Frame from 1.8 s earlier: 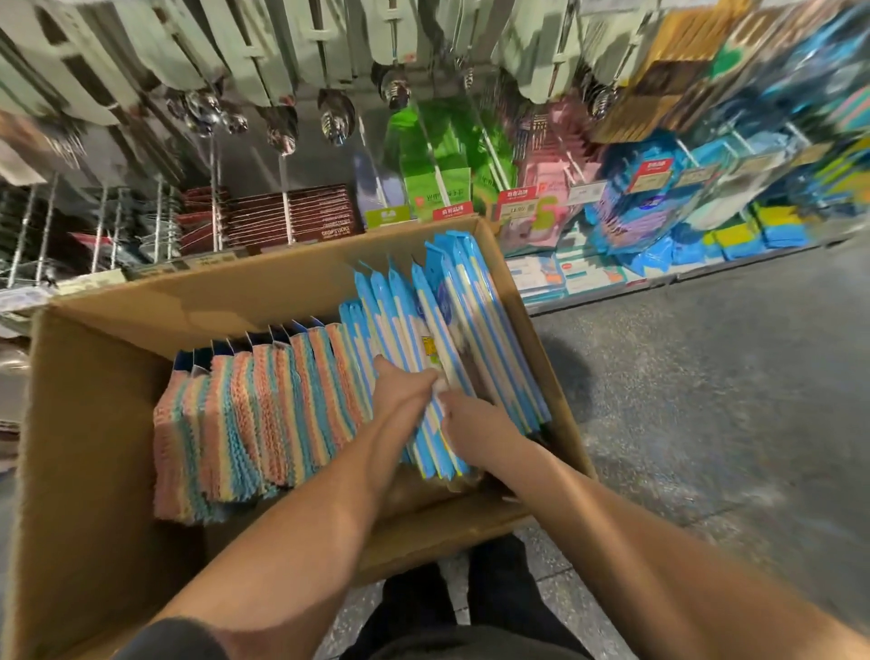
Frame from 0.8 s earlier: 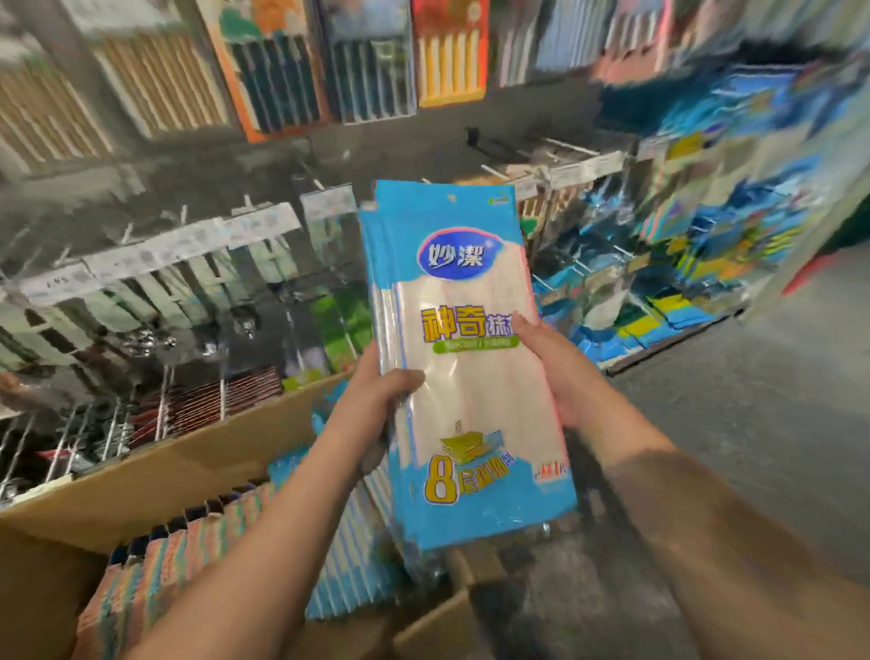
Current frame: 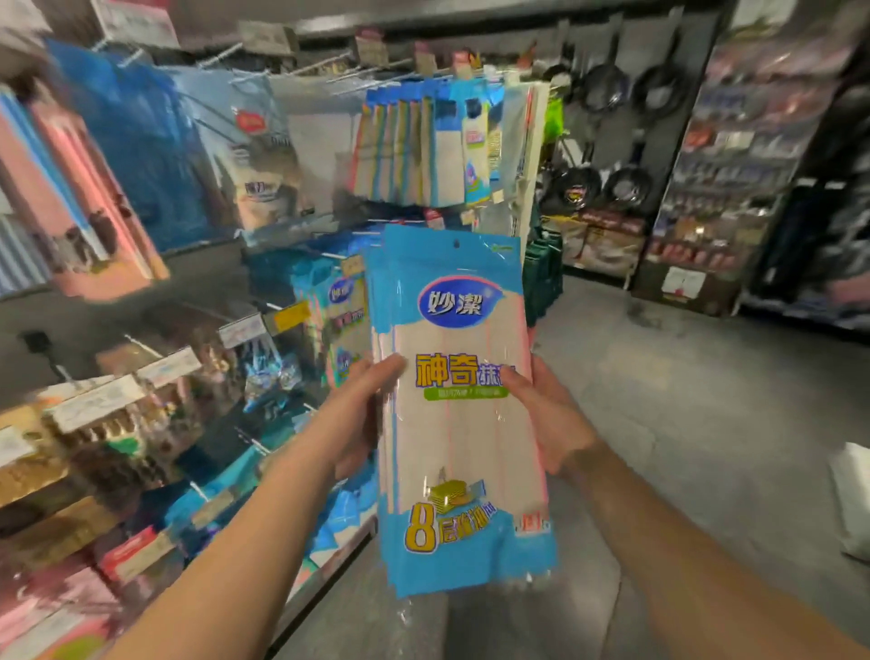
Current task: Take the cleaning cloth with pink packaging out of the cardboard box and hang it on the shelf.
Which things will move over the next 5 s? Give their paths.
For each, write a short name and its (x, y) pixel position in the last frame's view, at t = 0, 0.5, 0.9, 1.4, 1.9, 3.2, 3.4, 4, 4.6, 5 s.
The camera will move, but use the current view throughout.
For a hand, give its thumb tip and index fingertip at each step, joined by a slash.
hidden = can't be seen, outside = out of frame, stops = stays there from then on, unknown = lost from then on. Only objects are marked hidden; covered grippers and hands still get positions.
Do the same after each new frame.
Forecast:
blue pack of pink-edged cleaning cloths: (462, 408) (455, 274) (438, 225) (443, 192) (440, 154) (398, 155) (398, 153) (428, 144) hidden hidden
blue pack of pink-edged cleaning cloths: (385, 415) (402, 261) (396, 209) (411, 183) (404, 186) (387, 188) (390, 189) (411, 177) (419, 165) (431, 149)
left hand: (408, 362)/(409, 360) (425, 235)/(423, 235) (420, 184)/(409, 192) (422, 160)/(419, 165) (389, 152)/(382, 163) (371, 158)/(363, 168) (372, 161)/(367, 172) (397, 151)/(389, 157) (408, 137)/(395, 148) (421, 150)/(406, 157)
right hand: (497, 372)/(493, 354) (480, 206)/(486, 199) (448, 146)/(462, 123) (443, 126)/(439, 107) (436, 100)/(431, 71) (399, 98)/(396, 82) (405, 103)/(405, 82) (408, 108)/(413, 97) (420, 104)/(417, 85) (430, 88)/(430, 73)

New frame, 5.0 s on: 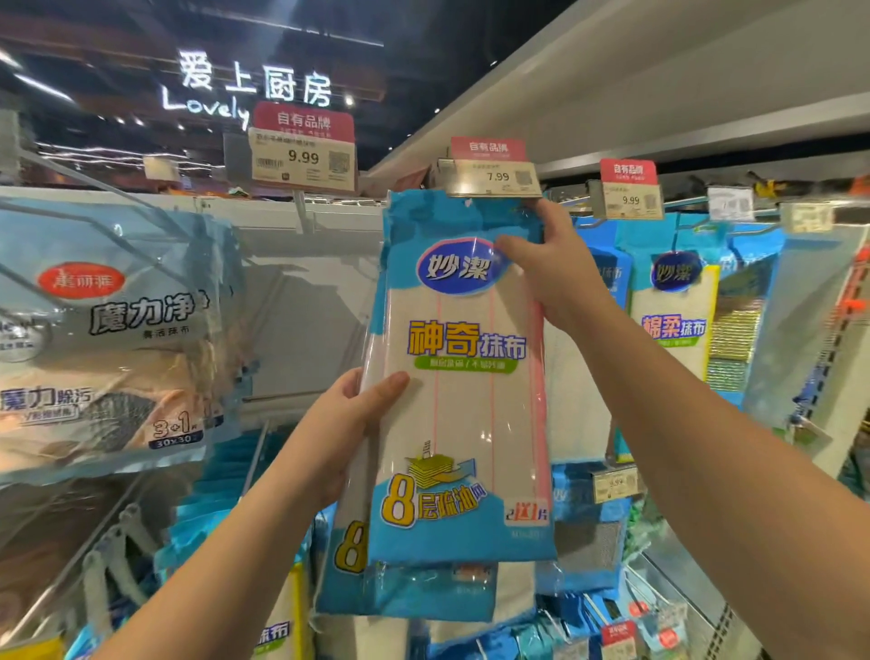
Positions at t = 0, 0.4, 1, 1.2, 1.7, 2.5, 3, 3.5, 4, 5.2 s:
blue pack of pink-edged cleaning cloths: (462, 374) (465, 372) (445, 356) (444, 349) (427, 339) hidden hidden hidden hidden hidden
blue pack of pink-edged cleaning cloths: (367, 476) (364, 479) (357, 432) (329, 407) (300, 404) (421, 375) (457, 359) (447, 355) (421, 339) (314, 417)
left hand: (406, 381)/(402, 377) (405, 375)/(403, 376) (371, 354)/(367, 370) (303, 357)/(303, 371) (253, 353)/(260, 363) (382, 336)/(389, 342) (421, 319)/(428, 323) (413, 315)/(416, 327) (396, 313)/(395, 324) outside
right hand: (496, 236)/(505, 205) (498, 242)/(511, 206) (461, 293)/(497, 250) (457, 296)/(490, 251) (435, 300)/(468, 258) (510, 204)/(512, 158) (515, 210)/(508, 180) (502, 299)/(498, 270) (430, 395)/(457, 362) outside

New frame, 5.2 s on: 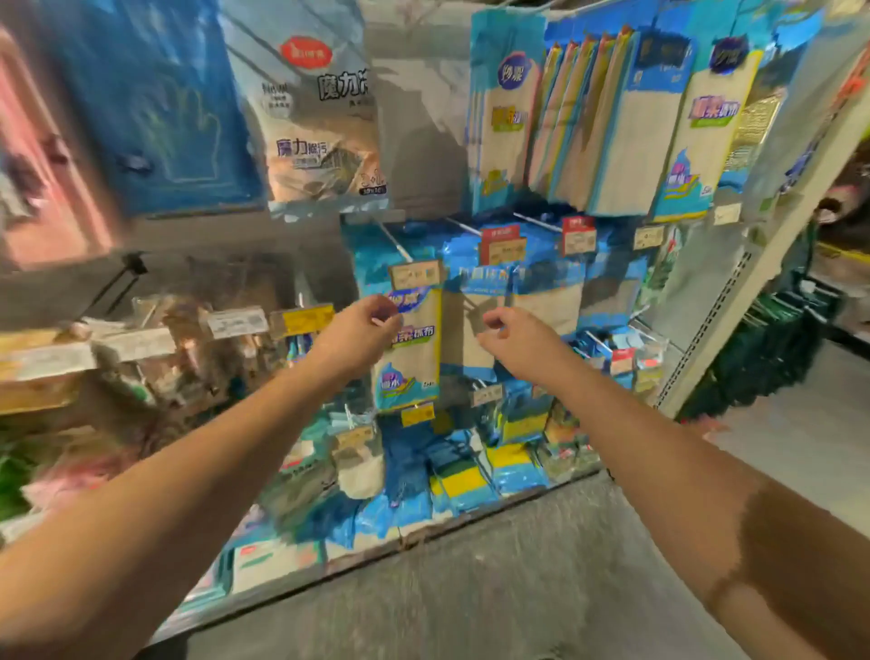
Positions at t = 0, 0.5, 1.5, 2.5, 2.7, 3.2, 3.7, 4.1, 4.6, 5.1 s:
blue pack of pink-edged cleaning cloths: hidden hidden hidden outside outside outside hidden hidden outside (487, 556)
blue pack of pink-edged cleaning cloths: hidden hidden hidden outside outside outside hidden hidden outside (400, 499)
left hand: (399, 317)/(395, 321) outside unknown
right hand: (481, 337)/(482, 325) outside unknown

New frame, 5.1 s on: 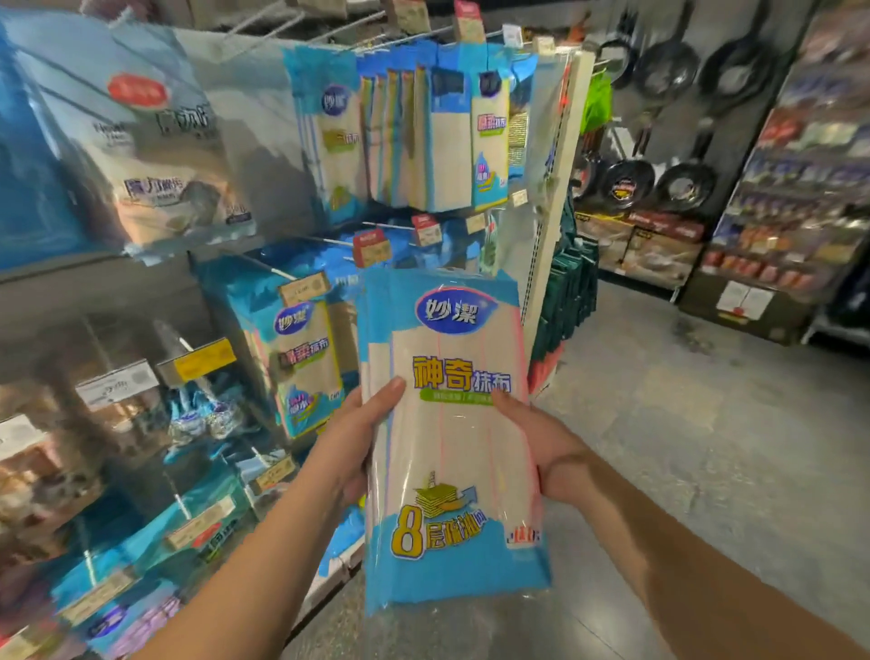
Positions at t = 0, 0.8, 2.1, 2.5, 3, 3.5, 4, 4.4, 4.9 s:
blue pack of pink-edged cleaning cloths: (459, 429) (428, 216) (444, 115) (420, 120) (407, 122) (446, 100) (446, 100) hidden hidden
blue pack of pink-edged cleaning cloths: (381, 433) (374, 238) (361, 181) (347, 177) (345, 177) (342, 183) (375, 182) (420, 161) (419, 142)
left hand: (401, 385)/(404, 382) (389, 216)/(380, 217) (337, 147)/(335, 152) (325, 149)/(317, 154) (330, 150)/(311, 159) (329, 163)/(307, 166) (365, 160)/(345, 162) (408, 144)/(396, 158) (408, 145)/(396, 152)
right hand: (489, 394)/(471, 397) (442, 153)/(438, 135) (417, 49)/(407, 28) (397, 59)/(389, 34) (379, 64)/(371, 44) (365, 98)/(356, 90) (384, 89)/(385, 76) (414, 70)/(409, 40) (412, 48)/(410, 30)

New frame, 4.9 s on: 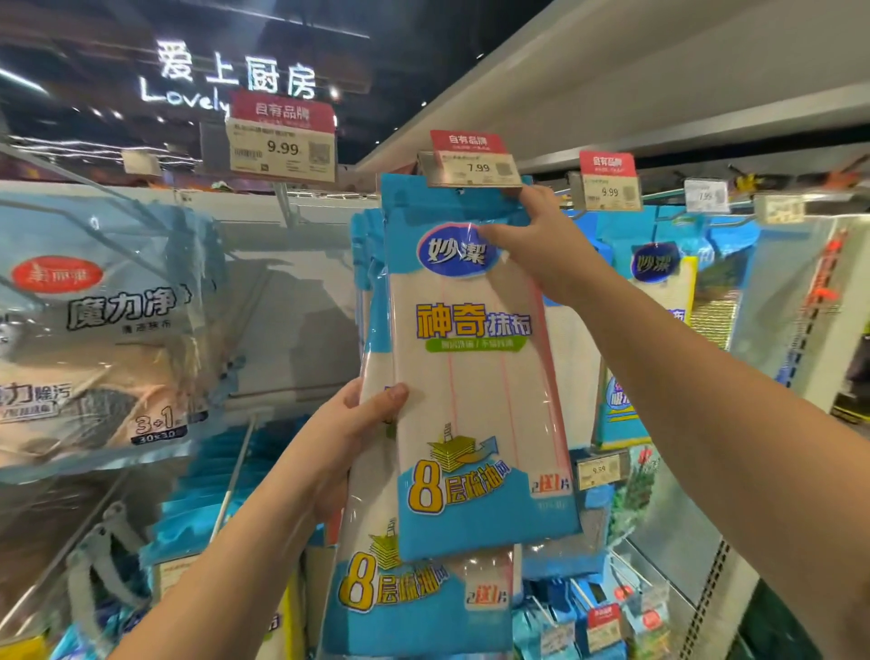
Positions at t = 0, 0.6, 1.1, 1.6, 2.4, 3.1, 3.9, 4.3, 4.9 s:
blue pack of pink-edged cleaning cloths: (476, 361) (444, 352) (422, 334) (410, 324) hidden hidden hidden hidden hidden
blue pack of pink-edged cleaning cloths: (383, 483) (361, 452) (313, 428) (307, 426) (433, 365) (442, 347) (406, 327) (402, 322) (357, 345)
left hand: (413, 387)/(414, 382) (388, 380)/(385, 377) (299, 373)/(300, 381) (284, 369)/(288, 375) (412, 330)/(404, 330) (416, 298)/(418, 297) (393, 296)/(374, 310) (382, 321)/(367, 324) (274, 467)/(276, 467)
right hand: (480, 221)/(491, 195) (445, 339)/(488, 290) (411, 341)/(458, 299) (406, 342)/(440, 297) (499, 200)/(492, 161) (493, 208)/(483, 170) (425, 381)/(445, 350) (420, 380)/(438, 338) (399, 517)/(408, 497)

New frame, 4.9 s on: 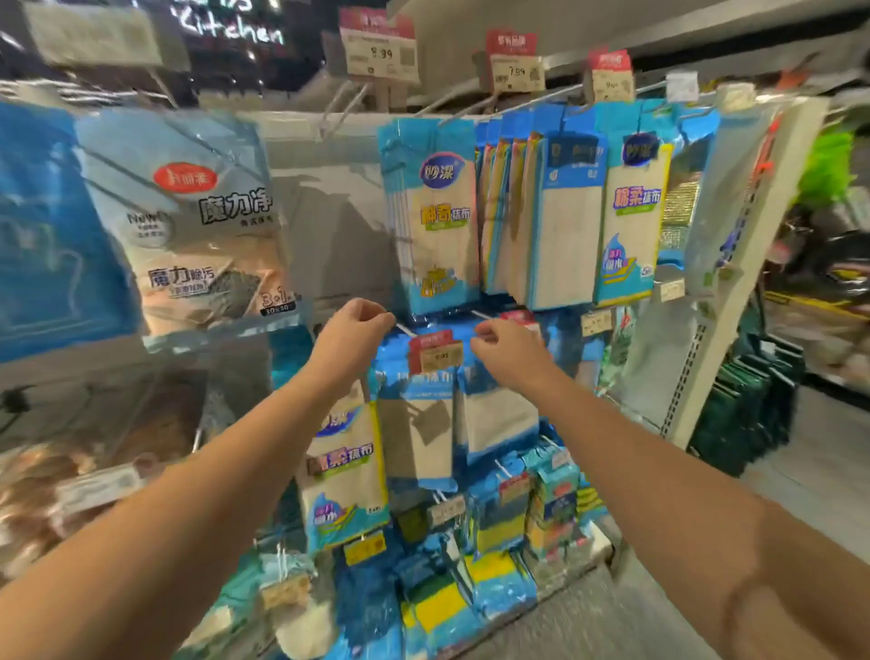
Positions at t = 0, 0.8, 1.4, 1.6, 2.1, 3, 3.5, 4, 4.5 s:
left hand: (389, 315)/(388, 316) outside unknown
right hand: (476, 343)/(476, 336) outside unknown

